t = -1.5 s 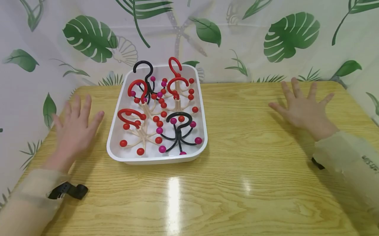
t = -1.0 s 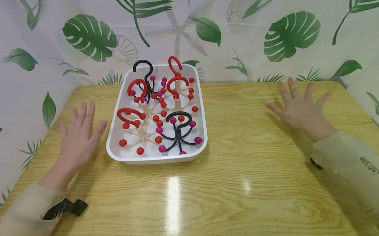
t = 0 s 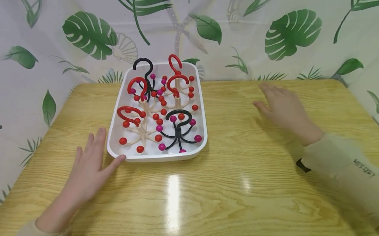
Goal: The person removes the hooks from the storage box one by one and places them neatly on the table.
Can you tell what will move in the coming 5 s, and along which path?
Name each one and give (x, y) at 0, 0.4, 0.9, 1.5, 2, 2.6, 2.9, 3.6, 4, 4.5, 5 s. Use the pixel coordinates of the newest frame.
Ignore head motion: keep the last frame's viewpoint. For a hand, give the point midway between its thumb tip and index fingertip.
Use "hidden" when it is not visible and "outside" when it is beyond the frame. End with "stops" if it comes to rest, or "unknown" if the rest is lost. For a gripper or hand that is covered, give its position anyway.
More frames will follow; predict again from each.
black multi-prong hook with magenta balls: (178, 131) (178, 131) (178, 131) (179, 125) (200, 100) (224, 76) (223, 78) (218, 83) stops
right hand: (256, 95) (211, 107) (189, 117) (189, 108) (212, 74) (234, 57) (232, 61) (225, 69) (225, 70) (223, 62) (195, 70)

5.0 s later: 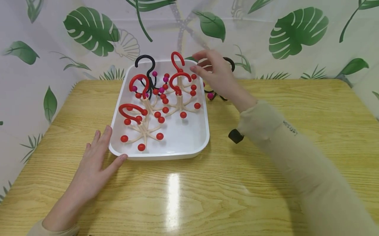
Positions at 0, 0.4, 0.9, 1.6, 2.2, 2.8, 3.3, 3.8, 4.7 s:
red and beige multi-prong hook: (179, 96) (179, 96) (179, 96) (181, 89) (201, 83) (233, 80) (254, 77) (261, 76) (258, 82)
right hand: (198, 68) (186, 78) (185, 79) (183, 68) (206, 57) (242, 53) (264, 51) (271, 52) (265, 62)

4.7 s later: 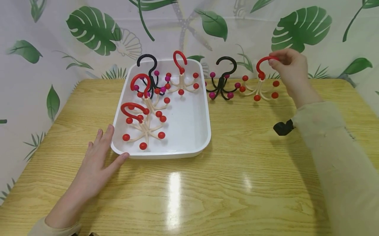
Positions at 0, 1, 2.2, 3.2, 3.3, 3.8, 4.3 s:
red and beige multi-prong hook: (143, 124) (143, 124) (143, 124) (143, 125) (143, 126) (141, 118) (160, 105)
right hand: (267, 62) (261, 49) (159, 99) (144, 110) (144, 110) (146, 102) (166, 83)

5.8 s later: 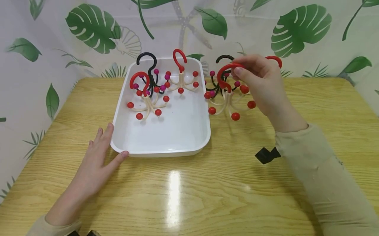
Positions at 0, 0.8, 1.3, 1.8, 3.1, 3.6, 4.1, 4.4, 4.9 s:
red and beige multi-prong hook: (229, 94) (232, 95) (228, 100) (225, 102) stops
right hand: (236, 70) (241, 72) (236, 79) (232, 82) (233, 82) (232, 72) (212, 61) (191, 62) (164, 68)

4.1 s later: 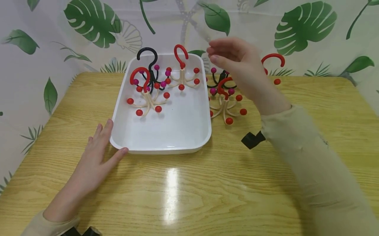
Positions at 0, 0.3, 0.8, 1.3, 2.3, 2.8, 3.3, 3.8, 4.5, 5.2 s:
red and beige multi-prong hook: (147, 94) (147, 94) (147, 94) (147, 94) (147, 94) (151, 96) (155, 87) (178, 91) (223, 98) (259, 106)
right hand: (215, 58) (193, 58) (165, 64) (155, 74) (155, 81) (158, 80) (163, 67) (187, 63) (237, 72) (271, 81)

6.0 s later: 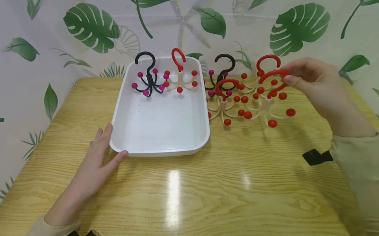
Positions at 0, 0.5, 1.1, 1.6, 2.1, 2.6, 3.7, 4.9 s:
red and beige multi-prong hook: (267, 100) (265, 103) (265, 105) stops
right hand: (280, 79) (275, 83) (275, 86) (277, 86) (277, 88) (275, 84) (207, 55) (161, 54)

